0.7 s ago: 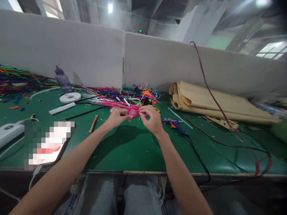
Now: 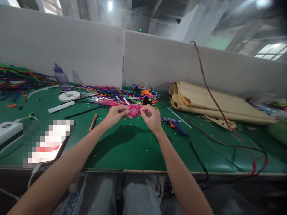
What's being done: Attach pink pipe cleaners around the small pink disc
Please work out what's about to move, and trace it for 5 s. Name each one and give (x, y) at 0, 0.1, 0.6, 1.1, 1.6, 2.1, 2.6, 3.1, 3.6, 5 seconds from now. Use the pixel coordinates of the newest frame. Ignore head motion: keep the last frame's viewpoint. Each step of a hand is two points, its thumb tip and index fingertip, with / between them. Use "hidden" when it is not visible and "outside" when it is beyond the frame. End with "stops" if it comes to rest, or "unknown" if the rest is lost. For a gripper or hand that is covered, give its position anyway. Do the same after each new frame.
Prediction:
small pink disc with pipe cleaner trim: (134, 111) (134, 111) (133, 110) (135, 105) (129, 106) (130, 107) stops
right hand: (141, 111)/(140, 112) (142, 111)/(140, 112) (141, 111)/(140, 112) (141, 109)/(139, 110) (134, 113)/(132, 113) (135, 114)/(131, 114) (135, 112)/(136, 113) (136, 112)/(136, 111) (136, 112)/(135, 112) (134, 113)/(133, 114)

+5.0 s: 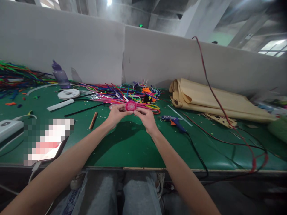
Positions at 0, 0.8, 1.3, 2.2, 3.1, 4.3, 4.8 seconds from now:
left hand: (133, 111)/(131, 109) (132, 108)/(132, 110) (131, 107)/(132, 109) (133, 109)/(132, 109) (131, 108)/(132, 108) (134, 112)/(130, 114) (130, 106)/(130, 102)

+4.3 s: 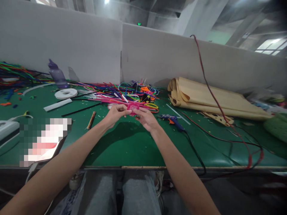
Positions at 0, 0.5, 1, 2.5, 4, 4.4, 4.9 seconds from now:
small pink disc with pipe cleaner trim: (133, 108) (132, 107) (132, 110) (128, 102) (132, 107) stops
left hand: (133, 111)/(129, 113) (128, 106)/(129, 101) (129, 106)/(133, 107) (128, 105)/(127, 107) (131, 107)/(131, 109) stops

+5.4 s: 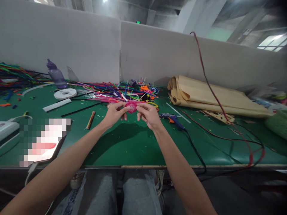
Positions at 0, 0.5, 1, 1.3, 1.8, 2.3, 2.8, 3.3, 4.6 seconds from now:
right hand: (136, 107)/(135, 106) (137, 106)/(137, 106) (138, 106)/(137, 106) (134, 108)/(134, 100) (133, 109)/(132, 100) (133, 109)/(134, 98) (132, 110)/(134, 101) stops

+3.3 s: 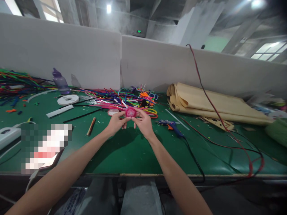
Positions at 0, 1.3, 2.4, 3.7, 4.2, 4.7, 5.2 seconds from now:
left hand: (132, 118)/(132, 117) (131, 116)/(130, 116) (128, 112)/(127, 112) (128, 111)/(128, 113) (130, 114)/(129, 113) stops
right hand: (132, 118)/(133, 109) (132, 117)/(133, 109) (131, 117)/(133, 110) (130, 118)/(132, 111) (136, 112)/(136, 113) (135, 113)/(136, 114) (134, 114)/(134, 115)

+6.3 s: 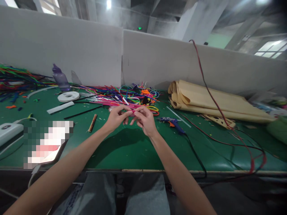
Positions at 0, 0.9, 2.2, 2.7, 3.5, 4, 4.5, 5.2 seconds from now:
right hand: (135, 111)/(136, 112) (135, 111)/(136, 112) (137, 110)/(138, 109) (133, 115)/(136, 103) (136, 113)/(134, 113) stops

